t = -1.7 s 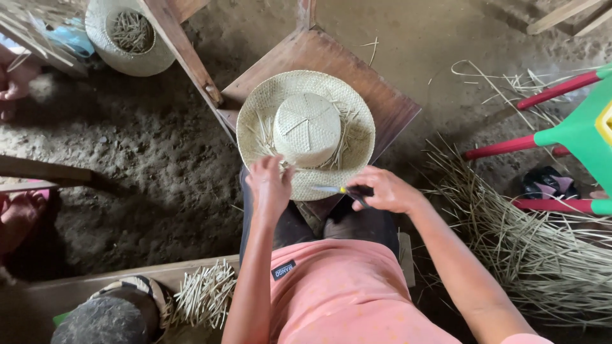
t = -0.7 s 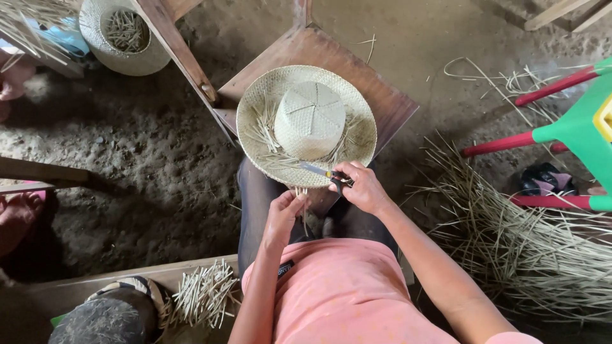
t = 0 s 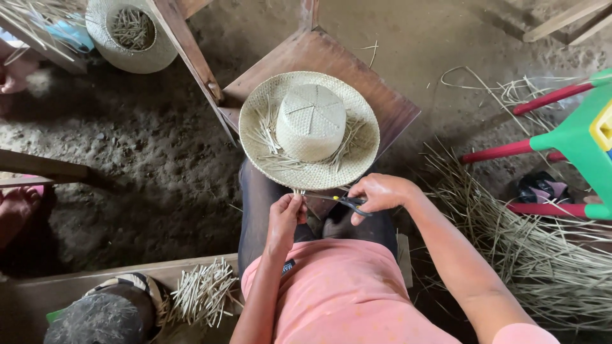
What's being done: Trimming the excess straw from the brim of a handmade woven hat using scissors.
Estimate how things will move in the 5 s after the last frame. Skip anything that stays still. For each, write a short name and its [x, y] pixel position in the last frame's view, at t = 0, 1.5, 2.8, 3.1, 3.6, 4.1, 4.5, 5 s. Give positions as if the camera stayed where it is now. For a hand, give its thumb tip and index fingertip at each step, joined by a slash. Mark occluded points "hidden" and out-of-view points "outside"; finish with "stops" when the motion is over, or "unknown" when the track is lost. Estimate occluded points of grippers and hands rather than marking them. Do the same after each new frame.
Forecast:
black-handled scissors: [338, 199] [346, 178] [342, 186] [343, 202] [325, 196] [323, 196] [346, 176] [344, 171]
left hand: [299, 194]/[305, 200] [295, 171]/[289, 162] [298, 198]/[306, 200] [298, 196]/[305, 201] [301, 198]/[309, 202] [301, 201]/[308, 206] [288, 179]/[289, 183] [305, 198]/[296, 177]
right hand: [352, 228]/[357, 210] [348, 203]/[348, 179] [351, 218]/[354, 193] [360, 232]/[367, 215] [337, 227]/[347, 208] [337, 226]/[347, 212] [348, 206]/[349, 180] [343, 185]/[347, 170]

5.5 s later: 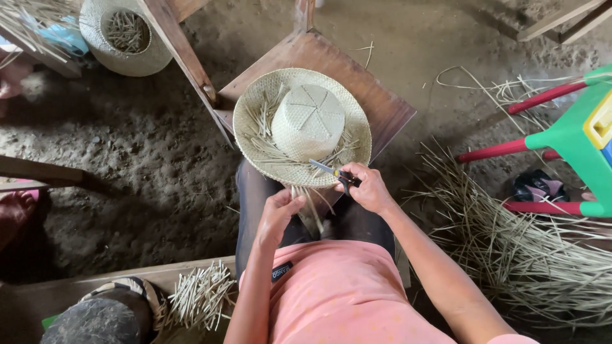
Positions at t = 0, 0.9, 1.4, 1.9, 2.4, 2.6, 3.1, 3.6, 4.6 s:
black-handled scissors: [338, 174] [342, 208] [329, 203] [323, 201] [320, 200] [319, 200] [319, 202] [323, 204] [341, 174]
left hand: [306, 198]/[306, 197] [299, 203]/[301, 205] [298, 202]/[303, 206] [300, 203]/[305, 207] [297, 204]/[303, 207] [296, 204]/[302, 207] [297, 207]/[302, 211] [297, 210]/[301, 216] [306, 201]/[294, 174]
right hand: [334, 188]/[338, 176] [359, 239]/[365, 220] [346, 230]/[352, 214] [338, 225]/[342, 212] [335, 226]/[338, 214] [336, 225]/[337, 214] [335, 227]/[338, 215] [342, 229]/[344, 217] [337, 188]/[341, 173]

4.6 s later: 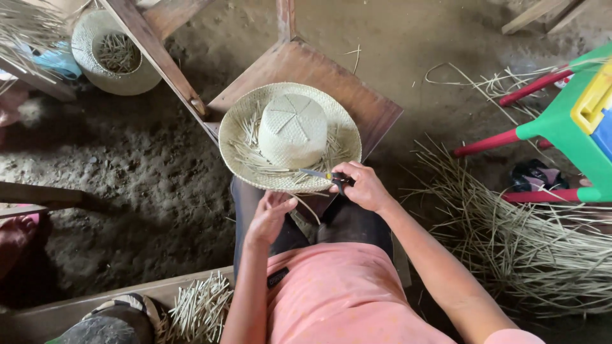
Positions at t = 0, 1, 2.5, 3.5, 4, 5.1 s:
black-handled scissors: [330, 176] [320, 184] [327, 205] [314, 203] [315, 202] [311, 206]
left hand: [298, 205]/[285, 179] [287, 197]/[298, 200] [290, 208]/[295, 211] [288, 206]/[293, 211] [283, 206]/[286, 210] [283, 207]/[289, 211]
right hand: [327, 190]/[330, 175] [320, 197]/[323, 183] [344, 230]/[347, 213] [334, 225]/[332, 213] [336, 223]/[333, 212] [330, 229]/[328, 221]

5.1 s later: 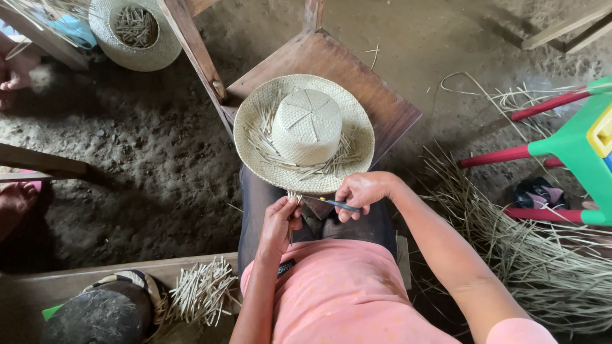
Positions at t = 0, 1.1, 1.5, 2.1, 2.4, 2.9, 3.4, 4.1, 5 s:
woven straw hat: [304, 134] [305, 134] [305, 133] [307, 129] [307, 129] [307, 129] [307, 129] [315, 120] [323, 126]
black-handled scissors: [324, 200] [318, 199] [317, 197] [325, 200] [359, 188] [332, 174] [239, 164] [246, 150] [263, 155]
loose straw clippings: [277, 162] [277, 162] [277, 162] [277, 162] [282, 156] [285, 158] [285, 158] [285, 158] [300, 155]
left hand: [295, 198]/[300, 203] [298, 200]/[304, 204] [297, 201]/[303, 204] [289, 199]/[294, 208] [296, 171]/[299, 174] [335, 192]/[318, 172] [259, 169]/[259, 169] [261, 151]/[259, 151] [271, 155]/[273, 158]
right hand: [343, 225]/[339, 216] [335, 224]/[332, 215] [333, 222]/[335, 213] [342, 224]/[346, 214] [363, 213]/[360, 199] [344, 197]/[338, 177] [359, 139]/[368, 125] [373, 135]/[375, 126] [281, 118]/[287, 122]

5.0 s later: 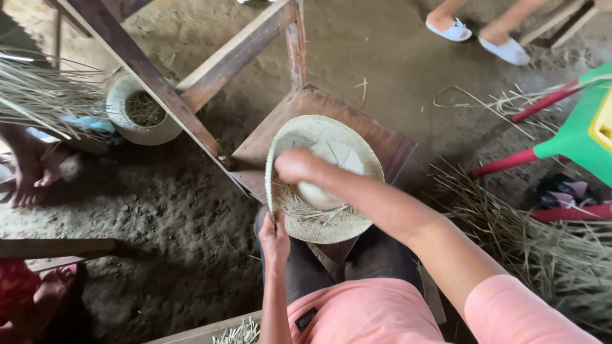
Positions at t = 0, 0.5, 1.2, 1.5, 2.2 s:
woven straw hat: [323, 179] [324, 182] [328, 192] [327, 190] [327, 131]
black-handled scissors: [272, 216] [266, 212] [274, 221] [265, 224] [259, 181]
loose straw clippings: [306, 209] [305, 222] [319, 231] [313, 231] [313, 231]
left hand: [280, 215]/[282, 217] [271, 213]/[277, 215] [280, 230]/[281, 228] [271, 228]/[274, 223] [267, 169]/[263, 162]
right hand: [283, 177]/[289, 179] [285, 192]/[286, 189] [290, 175]/[296, 171] [326, 137]/[327, 133] [387, 112]/[393, 115]

